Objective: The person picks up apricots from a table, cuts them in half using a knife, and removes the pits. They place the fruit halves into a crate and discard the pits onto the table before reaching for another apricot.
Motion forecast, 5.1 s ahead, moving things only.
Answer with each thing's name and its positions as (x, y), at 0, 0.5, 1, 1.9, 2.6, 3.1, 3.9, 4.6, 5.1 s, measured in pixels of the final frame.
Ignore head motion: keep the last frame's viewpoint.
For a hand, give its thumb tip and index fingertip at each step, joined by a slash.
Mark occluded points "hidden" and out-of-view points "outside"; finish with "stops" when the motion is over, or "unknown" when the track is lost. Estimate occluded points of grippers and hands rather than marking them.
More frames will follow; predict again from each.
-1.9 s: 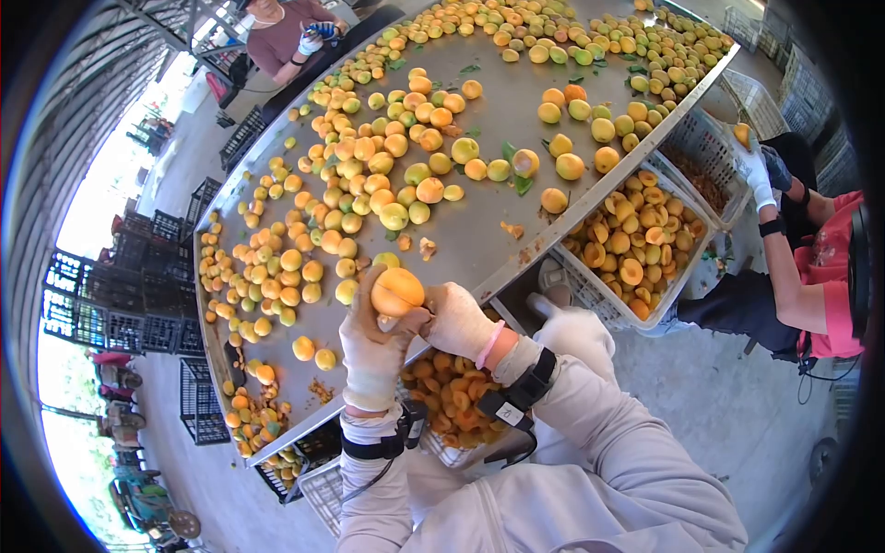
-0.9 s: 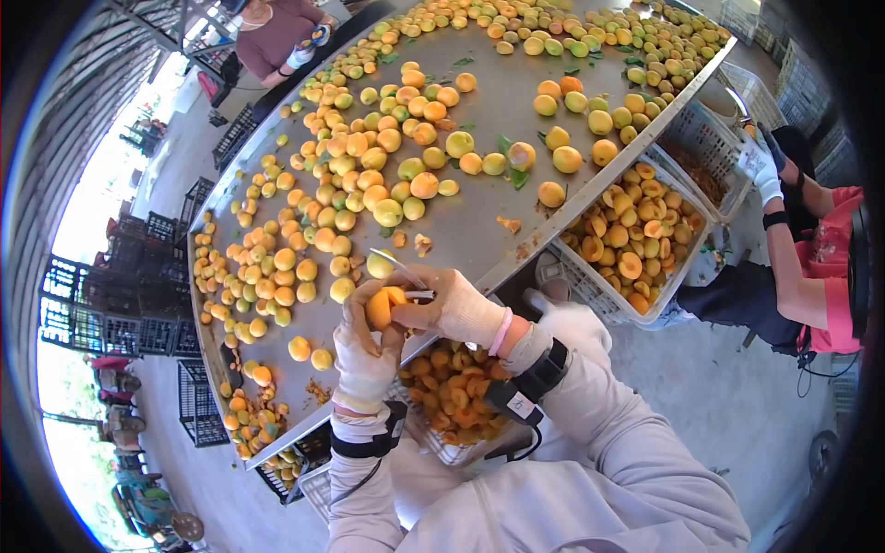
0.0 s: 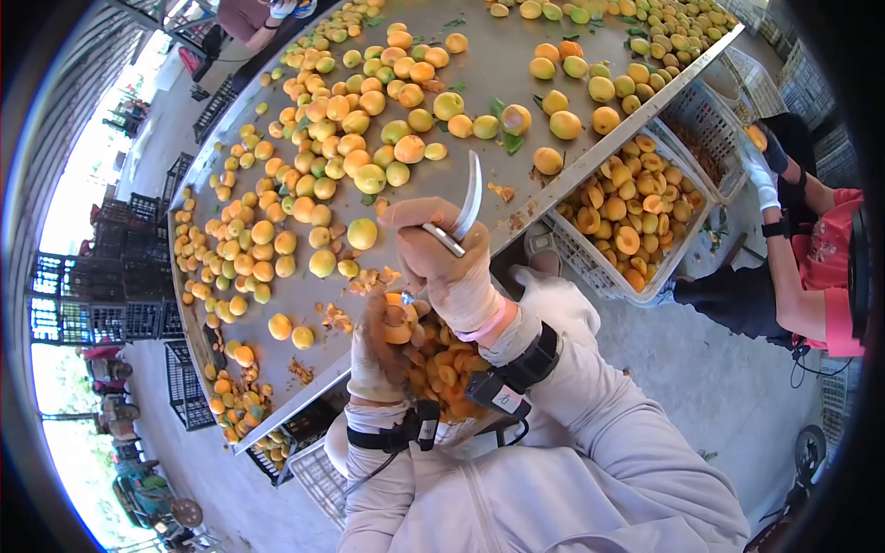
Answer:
curved knife with red handle: (445, 238) (446, 205) (451, 216) (434, 202) (434, 203) (434, 203) (452, 170) (373, 226) (340, 283)
orange apricot: (397, 318) (395, 320) (377, 308) (358, 281) (363, 271) (415, 364) hidden hidden hidden
yellow-orange apricot: (357, 163) (357, 163) (357, 163) (357, 163) (357, 163) (357, 163) (357, 151) (322, 217) (287, 268)
left hand: (372, 295)/(396, 297) (385, 291)/(398, 294) (326, 289)/(376, 280) (345, 276)/(361, 262) (354, 273)/(351, 257) (373, 345)/(367, 327) (363, 143)/(350, 147) (286, 223)/(320, 204) (254, 279)/(284, 242)
right hand: (402, 235)/(388, 225) (414, 206)/(410, 189) (412, 211)/(402, 201) (396, 212)/(391, 196) (368, 275)/(380, 269) (404, 218)/(404, 217) (428, 172)/(418, 182) (357, 235)/(356, 237) (320, 304)/(327, 303)

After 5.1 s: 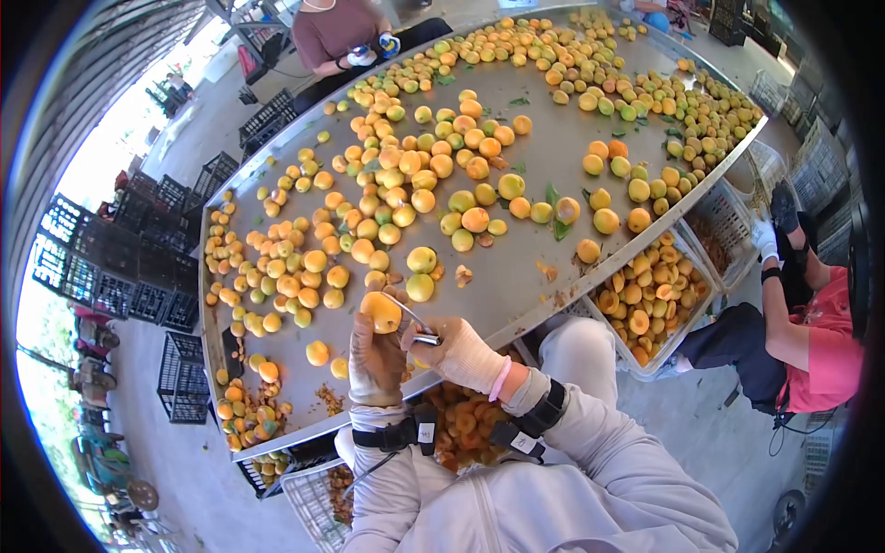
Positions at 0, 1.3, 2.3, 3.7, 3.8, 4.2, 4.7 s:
curved knife with red handle: (425, 332) (398, 380) hidden (423, 334) (398, 317) (327, 321) (308, 318)
yellow-orange apricot: (380, 311) (326, 403) (349, 444) (351, 361) (350, 362) (336, 364) (348, 370)
left hand: (354, 315)/(376, 287) (373, 411)/(329, 359) (361, 431)/(346, 390) (351, 354)/(359, 336) (348, 354)/(362, 342) (319, 347)/(360, 347) (331, 351)/(359, 344)
right hand: (406, 347)/(407, 346) (376, 388)/(380, 378) (420, 433)/(417, 427) (395, 333)/(391, 326) (375, 305)/(366, 295) (312, 307)/(300, 306) (292, 329)/(287, 339)

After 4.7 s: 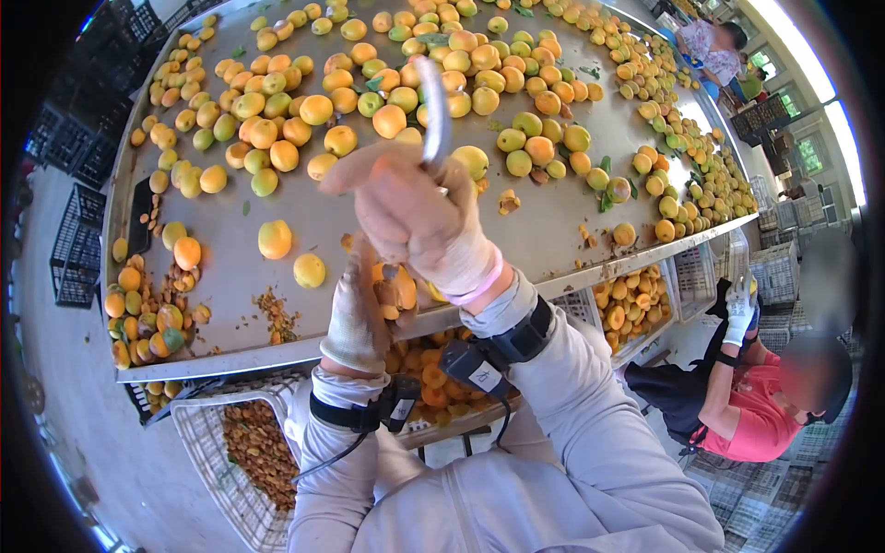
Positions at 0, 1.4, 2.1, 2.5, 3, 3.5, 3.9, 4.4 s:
curved knife with red handle: (430, 163) (428, 233) (580, 214) (651, 232) (662, 239) (601, 356) (597, 458) (556, 474)
yellow-orange apricot: (391, 288) (351, 248) (515, 363) hidden hidden hidden hidden hidden
yellow apricot with orange blush: (539, 149) (539, 149) (539, 149) (539, 149) (552, 147) (546, 289) (564, 418) (553, 473)
small yellow-green apricot: (519, 163) (519, 163) (519, 163) (519, 163) (544, 188) (564, 205) stops
left hand: (346, 246)/(390, 246) (317, 227)/(348, 214) (431, 272)/(447, 267) (577, 196)/(568, 180) (585, 156)/(574, 140) (617, 358)/(592, 257) (619, 510)/(621, 410) (566, 547)/(644, 530)
right hand: (372, 172)/(336, 194) (397, 231)/(407, 221) (555, 205)/(540, 200) (648, 213)/(629, 206) (668, 225)/(650, 214) (590, 369)/(580, 362) (585, 478)/(572, 460) (522, 501)/(515, 479)

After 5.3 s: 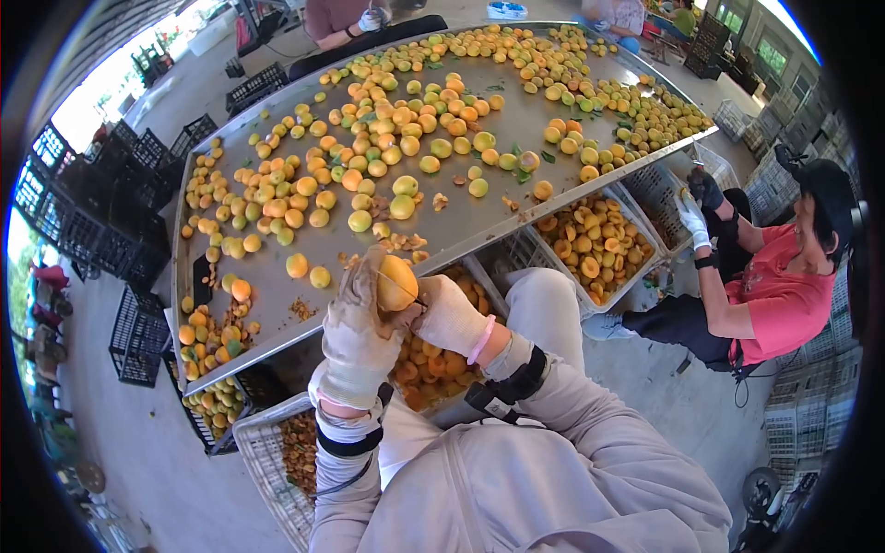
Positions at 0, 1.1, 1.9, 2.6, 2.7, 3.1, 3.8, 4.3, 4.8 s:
curved knife with red handle: (416, 301) (401, 289) (376, 307) (373, 325) (372, 321) (368, 275) (378, 284) (424, 233) (430, 282)
yellow apricot with orange blush: (394, 283) (368, 268) (352, 283) (351, 299) (347, 293) (350, 297) (295, 268) (339, 292) (364, 325)
left hand: (426, 311)/(377, 254) (387, 293)/(349, 239) (377, 305)/(344, 260) (376, 315)/(351, 281) (369, 311)/(349, 275) (379, 314)/(341, 273) (265, 264)/(299, 250) (312, 282)/(336, 267) (365, 326)/(371, 304)
right hand: (393, 316)/(388, 299) (378, 299)/(381, 295) (370, 341)/(358, 340) (369, 356)/(353, 356) (370, 361)/(361, 358) (362, 290)/(366, 278) (351, 294)/(351, 283) (406, 236)/(405, 235) (412, 294)/(407, 287)

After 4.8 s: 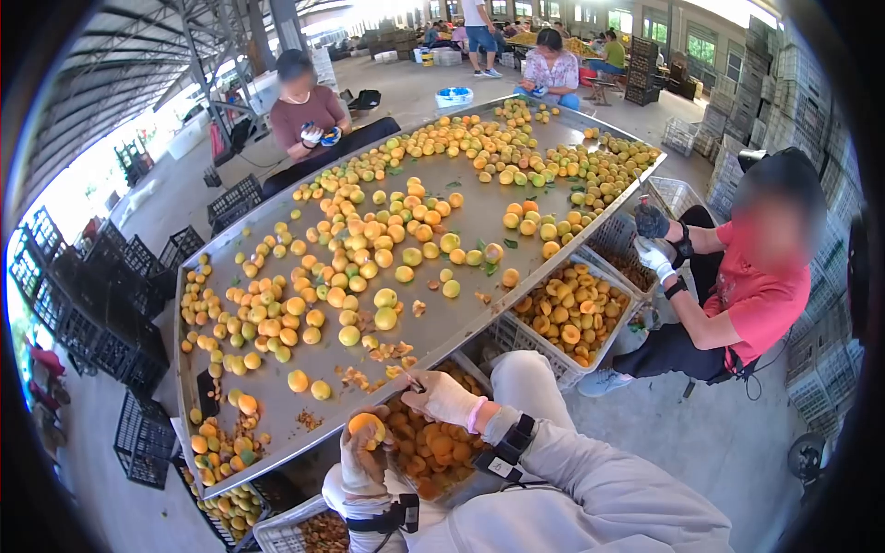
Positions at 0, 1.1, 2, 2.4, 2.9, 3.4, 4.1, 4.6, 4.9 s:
curved knife with red handle: (416, 386) (419, 418) (420, 398) (414, 343) (405, 382) (390, 389) (402, 350) (400, 364) (369, 398)
yellow apricot with orange blush: (366, 429) (376, 433) (372, 437) (374, 428) (389, 428) (398, 437) (394, 426) (377, 422) (379, 424)
left hand: (367, 429)/(369, 411) (380, 434)/(382, 409) (364, 431)/(371, 420) (344, 417)/(375, 412) (369, 418)/(391, 412) (382, 421)/(393, 418) (364, 420)/(392, 410) (358, 418)/(378, 407) (372, 417)/(376, 409)
right hand: (402, 398)/(398, 393) (407, 433)/(408, 423) (412, 410)/(416, 416) (385, 347)/(380, 354) (363, 386)/(363, 388) (353, 402)/(358, 404) (379, 340)/(376, 359) (367, 359)/(364, 373) (342, 398)/(354, 399)

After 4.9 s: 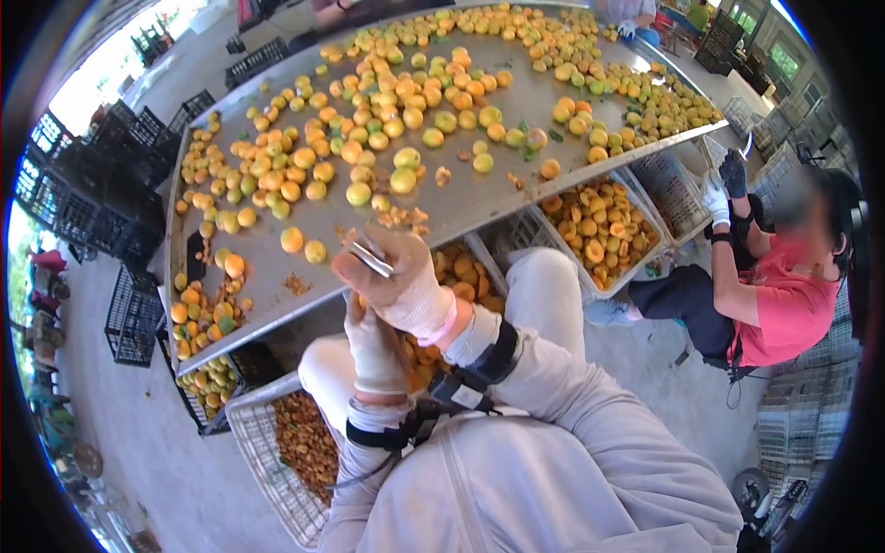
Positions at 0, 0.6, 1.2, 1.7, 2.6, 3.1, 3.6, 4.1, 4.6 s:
curved knife with red handle: (373, 259) (429, 204) (429, 218) (410, 203) (416, 212) (316, 347) (389, 250) (411, 248) (435, 260)
yellow apricot with orange blush: (377, 299) (378, 305) (383, 300) (395, 311) (391, 313) (375, 289) (356, 260) (383, 248) (404, 259)
left hand: (371, 288)/(377, 279) (375, 294)/(382, 284) (354, 285)/(386, 284) (372, 284)/(388, 286) (370, 284)/(385, 288) (353, 288)/(380, 288) (357, 270)/(347, 240) (388, 259)/(376, 227) (406, 280)/(404, 243)
right hand: (337, 254)/(352, 258) (408, 201)/(401, 224) (389, 206)/(385, 224) (384, 212)/(391, 237) (388, 199)/(381, 231) (301, 348)/(318, 336) (362, 269)/(363, 276) (391, 251)/(385, 267) (410, 260)/(408, 280)

